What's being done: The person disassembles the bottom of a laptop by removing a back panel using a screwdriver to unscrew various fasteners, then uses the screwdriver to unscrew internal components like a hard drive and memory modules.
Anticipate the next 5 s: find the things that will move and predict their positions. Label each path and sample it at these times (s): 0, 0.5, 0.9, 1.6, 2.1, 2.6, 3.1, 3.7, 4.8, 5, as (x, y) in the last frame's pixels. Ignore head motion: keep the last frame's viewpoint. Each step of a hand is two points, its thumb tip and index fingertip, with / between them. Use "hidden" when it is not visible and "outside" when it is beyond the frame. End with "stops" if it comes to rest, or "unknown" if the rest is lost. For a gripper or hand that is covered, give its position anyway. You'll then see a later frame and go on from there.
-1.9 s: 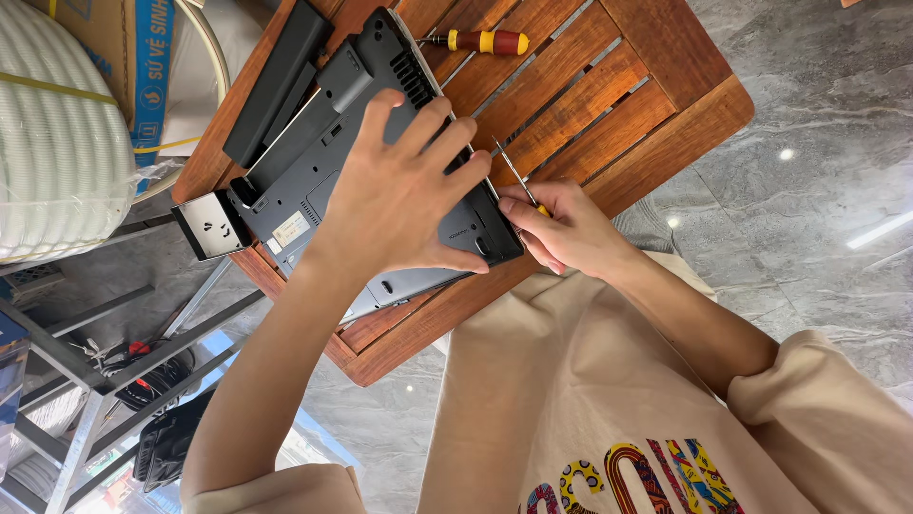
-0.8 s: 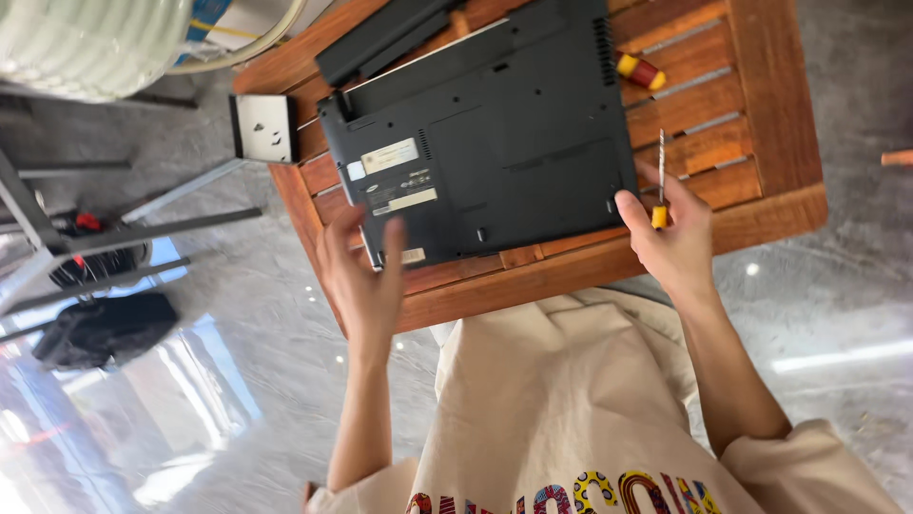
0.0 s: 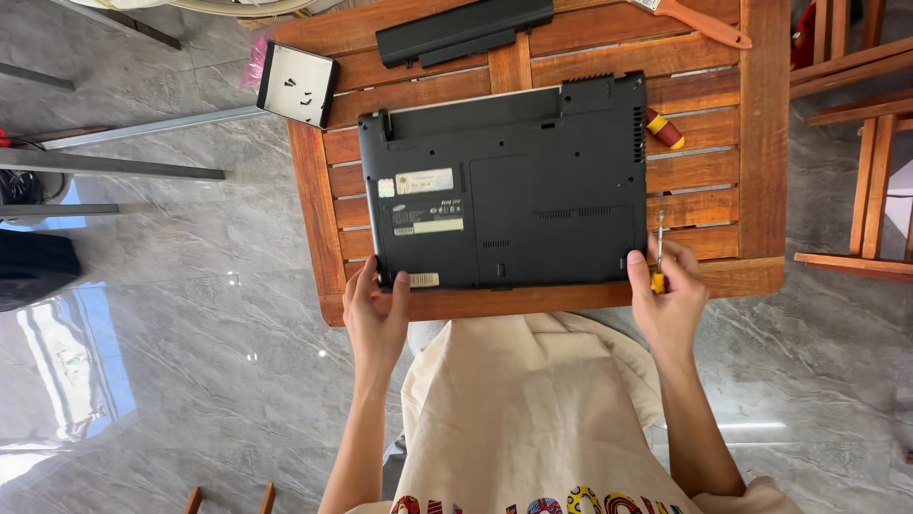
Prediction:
black laptop: (505, 188) (495, 200) (496, 198) (494, 199) (489, 195) (491, 194) (475, 198) (492, 197) (473, 206) (475, 203)
small yellow-handled screwdriver: (659, 266) (664, 265) (660, 257) (666, 273) (661, 267) (657, 256) (664, 242) (662, 242) (642, 256) (576, 267)
left hand: (408, 276)/(373, 260) (381, 272)/(368, 268) (367, 262)/(377, 267) (370, 280)/(365, 281) (400, 297)/(370, 281) (390, 291)/(374, 280) (354, 248)/(334, 278) (371, 142)/(354, 153) (335, 212)/(329, 168) (349, 192)/(349, 183)
right hand: (631, 255)/(644, 235) (619, 255)/(633, 242) (600, 262)/(623, 247) (608, 274)/(633, 263) (613, 263)/(635, 255) (608, 256)/(629, 251) (613, 236)/(629, 236) (610, 237)/(627, 235) (587, 253)/(627, 229) (479, 318)/(487, 288)

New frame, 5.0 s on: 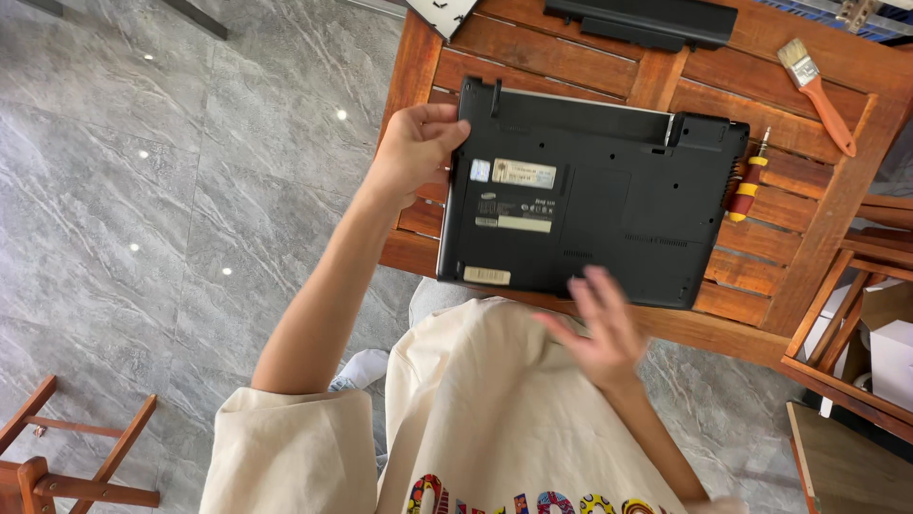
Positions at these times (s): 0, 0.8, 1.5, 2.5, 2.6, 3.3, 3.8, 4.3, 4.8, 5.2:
black laptop: (589, 197) (590, 197) (591, 172) (588, 175) stops
small yellow-handled screwdriver: (645, 294) (421, 251) (414, 205) (416, 220) stops
left hand: (467, 129)/(457, 119) (445, 158)/(455, 136) (447, 246)/(438, 198) (459, 248)/(442, 221) (454, 254)/(442, 222) (446, 246)/(442, 231) (444, 243)/(440, 231) (458, 235)/(445, 218) (462, 235)/(458, 202) (463, 236)/(459, 203)
right hand: (541, 309)/(570, 284) (462, 299)/(449, 240) (445, 250)/(445, 196) (455, 255)/(448, 217) (453, 256)/(446, 217) (447, 254)/(448, 219) (449, 257)/(449, 219) (474, 253)/(452, 210) stops

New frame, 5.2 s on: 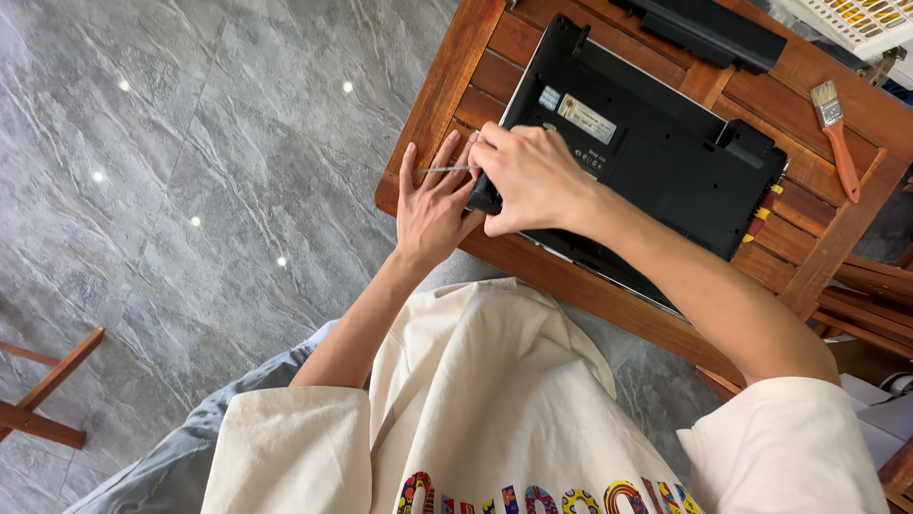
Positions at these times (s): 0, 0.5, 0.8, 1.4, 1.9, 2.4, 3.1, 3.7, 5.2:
black laptop: (626, 161) (626, 156) (629, 159) (628, 154) (626, 153) (634, 152) (607, 173) (604, 180) (588, 185)
small yellow-handled screwdriver: (452, 168) (452, 160) (452, 160) (447, 159) (448, 163) (451, 162) (758, 330) (710, 343) (699, 346)
left hand: (487, 201)/(490, 167) (477, 255)/(471, 241) (532, 274)/(556, 258) (555, 284)/(554, 250) (562, 292)/(556, 249) (564, 290)/(558, 248) (559, 299)/(549, 260) (550, 302)/(542, 264) (545, 304)/(535, 267)
right hand: (495, 220)/(485, 176) (495, 215)/(485, 174) (490, 212)/(485, 174) (487, 208)/(480, 174) (489, 209)/(481, 177) (482, 203)/(477, 173) (734, 315)/(722, 310) (680, 323)/(688, 315) (696, 345)/(686, 330)

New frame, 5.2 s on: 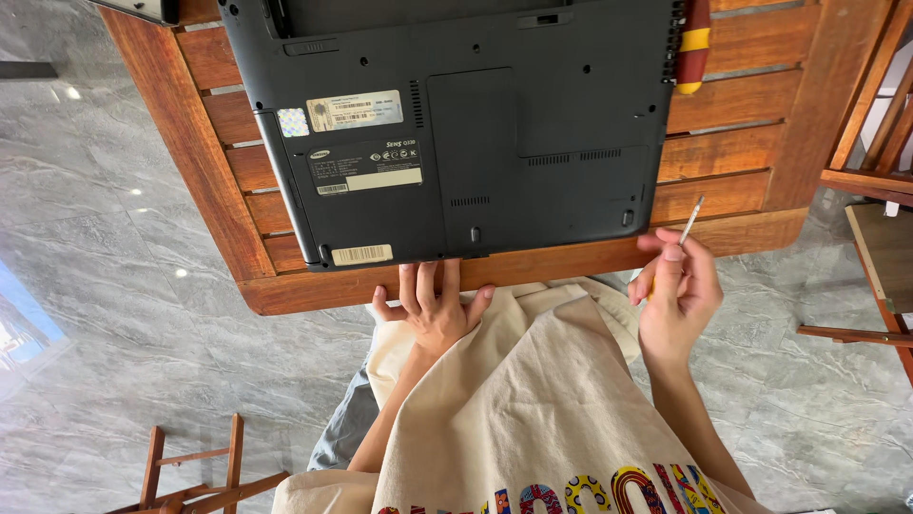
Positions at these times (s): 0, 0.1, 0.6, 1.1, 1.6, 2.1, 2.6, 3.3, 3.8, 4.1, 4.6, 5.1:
black laptop: (459, 117) (458, 116) (451, 123) (447, 114) (481, 114) (481, 145) (478, 133) (505, 156) (506, 154) (508, 162) (507, 166) (494, 141)
small yellow-handled screwdriver: (679, 247) (677, 248) (665, 254) (664, 265) (679, 227) (677, 232) (676, 232) (781, 246) (782, 253) (771, 257) (778, 243) (693, 237)
left hand: (488, 283)/(457, 250) (488, 284)/(456, 251) (488, 286)/(450, 252) (494, 280)/(450, 251) (468, 273)/(463, 253) (443, 285)/(454, 286) (406, 270)/(286, 238) (360, 259)/(183, 253) (339, 239)/(164, 237) (342, 243)/(172, 241) (356, 244)/(177, 250) (408, 263)/(261, 261)
right hand: (673, 250)/(658, 231) (667, 256)/(649, 236) (655, 260)/(646, 239) (644, 260)/(645, 230) (645, 216)/(666, 188) (629, 221)/(647, 204) (621, 236)/(653, 208) (689, 214)/(776, 174) (683, 213)/(788, 181) (691, 234)/(810, 178) (730, 237)/(805, 186) (655, 233)/(707, 201)

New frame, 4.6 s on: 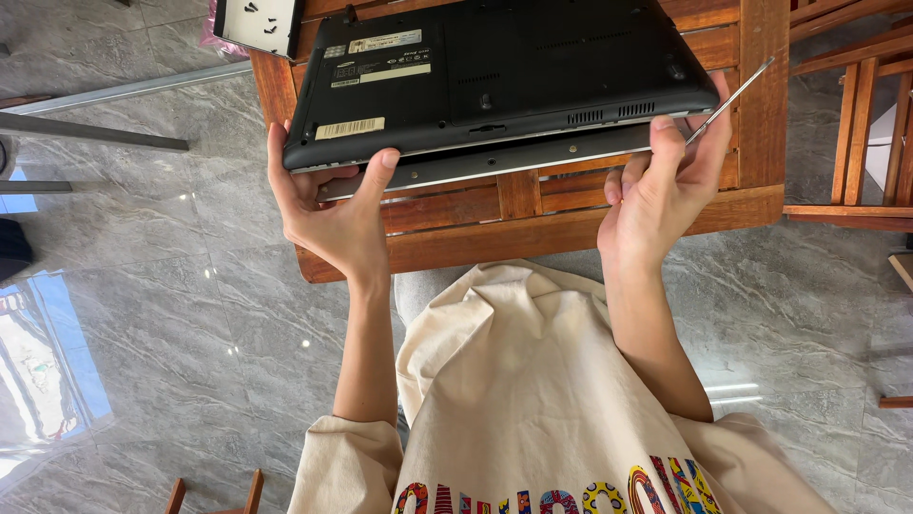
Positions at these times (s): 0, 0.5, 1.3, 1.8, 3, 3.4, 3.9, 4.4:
black laptop: (488, 69) (492, 100) (493, 105) (491, 107) (494, 103) (491, 85) (489, 79) (487, 79)
small yellow-handled screwdriver: (700, 128) (665, 184) (661, 204) (667, 205) (670, 205) (674, 200) (554, 231) (548, 227)
left hand: (389, 146)/(276, 130) (429, 208)/(321, 185) (456, 212)/(356, 180) (531, 208)/(566, 135) (601, 215)/(657, 160) (632, 190)/(639, 156) (653, 189)/(656, 137) (654, 193)/(661, 138)
right hand: (662, 127)/(708, 82) (633, 185)/(670, 151) (648, 188)/(661, 174) (646, 189)/(656, 182) (646, 184)/(652, 179) (656, 178)/(659, 184) (554, 241)/(529, 231) (546, 239)/(535, 219)

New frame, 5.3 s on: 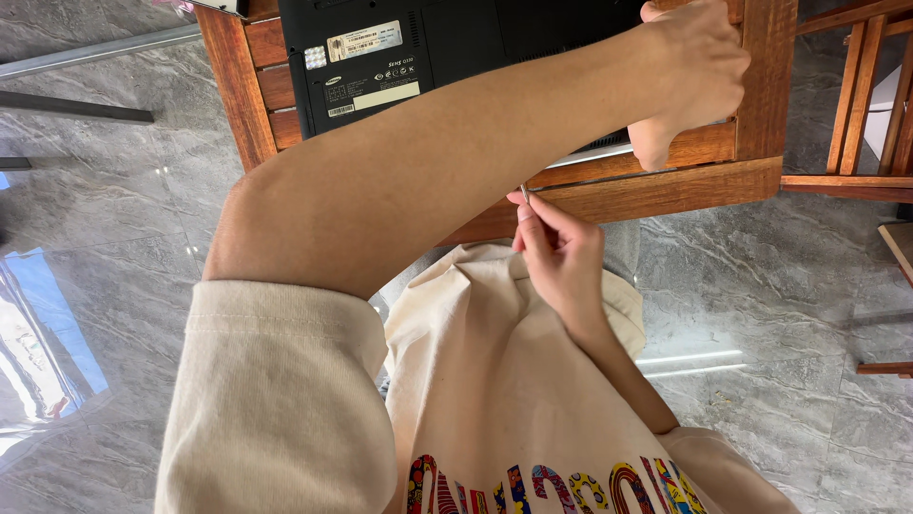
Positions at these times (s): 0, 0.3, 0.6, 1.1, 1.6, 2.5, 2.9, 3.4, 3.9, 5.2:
black laptop: (464, 46) (472, 44) (470, 48) (471, 50) (467, 53) (464, 64) (467, 66) (463, 59) stops
small yellow-handled screwdriver: (526, 200) (539, 230) (532, 216) (521, 194) hidden hidden hidden hidden (471, 267) (456, 291)
left hand: (647, 160)/(658, 103) (649, 158)/(647, 112) (642, 152)/(637, 117) (640, 157)/(643, 120) (629, 164)/(631, 137) (622, 164)/(633, 145) (608, 180)/(641, 155) (617, 173)/(638, 143) (622, 177)/(647, 143) (625, 168)/(637, 130)
right hand: (524, 209)/(510, 198) (530, 206)/(519, 194) (518, 191)/(549, 226) (527, 198)/(519, 216) (519, 203)/(549, 232) (475, 220)/(500, 242) (479, 233)/(485, 238) (475, 218)/(482, 236) (452, 216)/(484, 235) (442, 219)/(467, 240)

